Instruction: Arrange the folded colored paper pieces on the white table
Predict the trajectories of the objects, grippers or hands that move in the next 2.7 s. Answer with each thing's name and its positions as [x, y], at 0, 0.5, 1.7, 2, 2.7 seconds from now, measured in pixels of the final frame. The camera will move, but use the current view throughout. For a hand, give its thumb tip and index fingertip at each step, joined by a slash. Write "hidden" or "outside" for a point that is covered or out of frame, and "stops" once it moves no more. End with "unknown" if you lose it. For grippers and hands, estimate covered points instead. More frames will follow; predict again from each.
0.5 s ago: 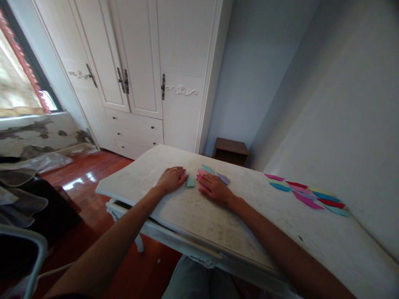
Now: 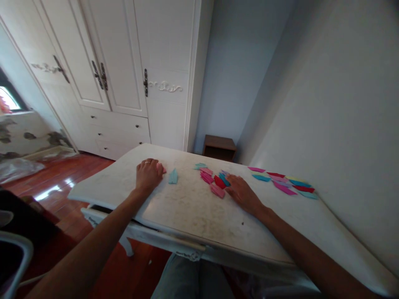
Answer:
short lavender folded paper: [218, 174] [228, 174] stops
short pink folded paper: [218, 190] [218, 190] [218, 190] [218, 190] [199, 181]
magenta paper boat: [257, 169] [257, 169] [258, 191] [258, 199] [195, 193]
pale green paper boat: hidden hidden hidden [262, 208] [200, 199]
large magenta paper boat: [284, 189] [284, 189] [278, 204] [275, 216] [232, 216]
red paper boat: [276, 174] [276, 174] [267, 182] [260, 192] [218, 189]
pink paper boat: [279, 179] [279, 179] [269, 187] [264, 197] [222, 195]
lavender paper boat: [282, 184] [282, 184] [275, 193] [270, 204] [225, 201]
pale blue paper boat: [308, 195] hidden [311, 202] [306, 210] [257, 202]
left hand: [161, 166]/[160, 164] [192, 164]/[192, 163] [268, 193]/[265, 183] [257, 217]/[257, 213] [189, 205]/[197, 202]
right hand: [226, 189]/[224, 178] [289, 173]/[290, 169] [272, 194]/[271, 184] [267, 205]/[265, 192] [225, 203]/[226, 189]

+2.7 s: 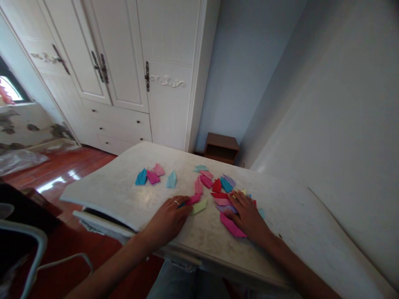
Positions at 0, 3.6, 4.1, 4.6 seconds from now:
short pink folded paper: [199, 186] [186, 187] stops
magenta paper boat: [194, 199] [167, 188] stops
pale green paper boat: [199, 207] [177, 192] stops
red paper boat: [219, 195] [235, 203] stops
pink paper boat: [223, 202] [240, 207] stops
right hand: [225, 212]/[227, 195] [227, 176]/[223, 174] stops

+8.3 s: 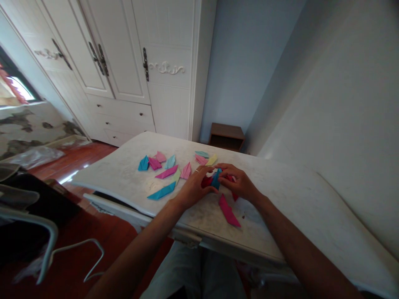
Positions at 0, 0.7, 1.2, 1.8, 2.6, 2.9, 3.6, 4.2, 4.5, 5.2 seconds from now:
short blue folded paper: [216, 179] [225, 174] [219, 168] [167, 174] hidden hidden hidden hidden hidden hidden
pale green paper boat: [176, 176] [176, 176] [176, 176] [174, 179] [170, 183] [170, 180] [208, 169] [206, 173] stops
left hand: [217, 190]/[215, 170] [202, 177]/[197, 168] [165, 176]/[167, 169] [149, 174]/[147, 166] [161, 181]/[166, 172] [166, 184]/[169, 174] [175, 192]/[175, 178] [172, 188]/[173, 184] [171, 186]/[173, 183] [172, 184]/[171, 177]
right hand: [219, 179]/[218, 179] [228, 166]/[228, 164] [220, 163]/[222, 157] [167, 169]/[163, 166] [174, 185]/[172, 185] [179, 180]/[172, 177] [205, 173]/[201, 163] [222, 166]/[225, 158] [228, 174]/[228, 164] [232, 170]/[231, 161]

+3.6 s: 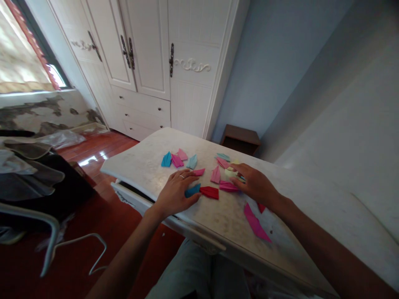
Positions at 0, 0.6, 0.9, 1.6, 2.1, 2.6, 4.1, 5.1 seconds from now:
magenta paper boat: [198, 172] [198, 172] [198, 172] [198, 172] [198, 172] [198, 172] [198, 172] [211, 153]
pale blue paper boat: hidden hidden hidden hidden hidden [238, 177] [209, 177] [217, 183]
left hand: [199, 193]/[199, 178] [197, 189]/[197, 184] [196, 187]/[197, 183] [197, 184]/[195, 177] [197, 186]/[195, 178] [198, 188]/[197, 177] [189, 179]/[191, 175] [189, 179]/[191, 176]
right hand: [232, 177]/[227, 167] [246, 171]/[249, 163] [251, 182]/[252, 171] [258, 178]/[256, 168] [259, 179]/[256, 170] [240, 168]/[239, 163] [207, 168]/[201, 163] [211, 153]/[213, 147]

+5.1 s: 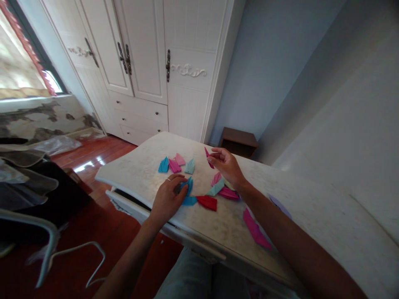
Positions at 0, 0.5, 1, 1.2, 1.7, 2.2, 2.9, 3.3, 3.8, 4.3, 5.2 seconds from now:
short blue folded paper: [164, 165] [164, 165] [164, 165] [175, 167] [203, 170] [201, 172] [189, 171] [182, 161] [163, 152] [168, 164] [167, 162]
short magenta folded paper: [175, 166] [175, 166] [175, 166] [179, 167] [195, 177] [190, 176] hidden hidden [179, 177] [179, 177] [185, 171]
short pink folded paper: [180, 159] [180, 159] [180, 159] [181, 160] [195, 159] stops
pale blue folded paper: [190, 167] [190, 167] [190, 167] [191, 166] [199, 167] stops
short blue folded paper: [187, 187] [187, 186] [185, 187] [185, 187] [182, 200] stops
short lavender folded paper: [240, 195] [240, 195] [240, 195] [235, 192] [222, 186] [211, 180] [211, 183] [225, 172] [240, 161] [246, 179] [248, 180]
magenta paper boat: [209, 158] [227, 181] [227, 181] [227, 181] hidden hidden hidden hidden hidden hidden hidden
blue paper boat: [190, 201] [190, 201] [190, 201] [190, 201] [184, 209] [185, 214] stops
large magenta paper boat: [256, 230] [256, 230] [256, 230] [240, 217] stops
red paper boat: [258, 204] [258, 204] [257, 205] hidden hidden hidden [239, 203] stops
teal blue folded paper: [245, 190] [245, 190] [245, 190] [235, 184] hidden hidden hidden hidden [178, 166] stops
dark red folded paper: hidden hidden [246, 184] [237, 176] [227, 173] hidden hidden hidden [226, 179] [226, 179] [259, 176]
pale blue paper boat: [216, 188] [216, 188] [216, 188] [216, 188] [199, 199] [194, 194] stops
left hand: [186, 185]/[189, 182] [187, 185]/[189, 181] [178, 168]/[172, 158] [186, 169]/[178, 160] [202, 184]/[198, 164] [197, 179]/[198, 168] [192, 174]/[191, 165] [186, 166]/[180, 155] [163, 154]/[154, 150] [173, 160]/[173, 157] [193, 177]/[188, 165]
right hand: [208, 159]/[211, 151] [233, 164]/[231, 164] [256, 221]/[253, 193] [241, 209]/[239, 185] [209, 192]/[205, 173] [208, 183]/[202, 167] [210, 192]/[205, 173] [213, 178]/[209, 165] [245, 163]/[251, 159] [245, 182]/[242, 172] [259, 175]/[258, 160]

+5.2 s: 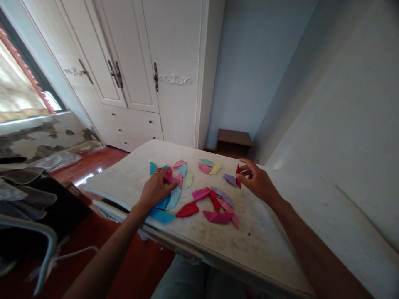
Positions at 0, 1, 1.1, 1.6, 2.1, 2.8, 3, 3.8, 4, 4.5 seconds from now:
short magenta folded paper: [169, 176] [166, 174] [166, 174] [166, 174] [168, 180] [211, 178] [242, 198] [239, 203] [232, 201] [235, 202]
short magenta folded paper: [201, 194] [201, 194] [201, 194] [201, 194] [201, 194] [201, 194] [201, 194] [201, 194] [202, 186] [202, 185]
short red folded paper: [188, 210] [188, 210] [188, 210] [188, 210] [188, 210] [188, 210] [188, 210] [193, 208] [196, 201] [196, 201]
short blue folded paper: [163, 203] [163, 203] [163, 203] [163, 203] [164, 195] [167, 195] [167, 194] [165, 193] [169, 189] hidden
lavender paper boat: [222, 196] [222, 196] [222, 196] [222, 196] [222, 196] [222, 196] [222, 196] [222, 196] [213, 187] [213, 189]
dark red folded paper: [238, 175] [234, 198] [236, 203] [236, 203] [236, 203] [236, 203] [236, 203] [228, 201] [221, 198] [221, 199]
left hand: [176, 181]/[171, 170] [139, 189]/[138, 179] [145, 190]/[142, 179] [175, 209]/[174, 187] [171, 197]/[169, 187] [172, 197]/[170, 187] [171, 197]/[170, 187] [193, 217]/[195, 194] [200, 212]/[199, 186] [191, 172]/[187, 163]
right hand: [237, 174]/[237, 160] [232, 193]/[228, 185] [231, 191]/[228, 183] [198, 193]/[190, 184] [171, 179]/[167, 179] [211, 179]/[210, 179] [242, 199]/[241, 199] [234, 204]/[229, 198] [226, 195]/[222, 185] [205, 172]/[203, 164]

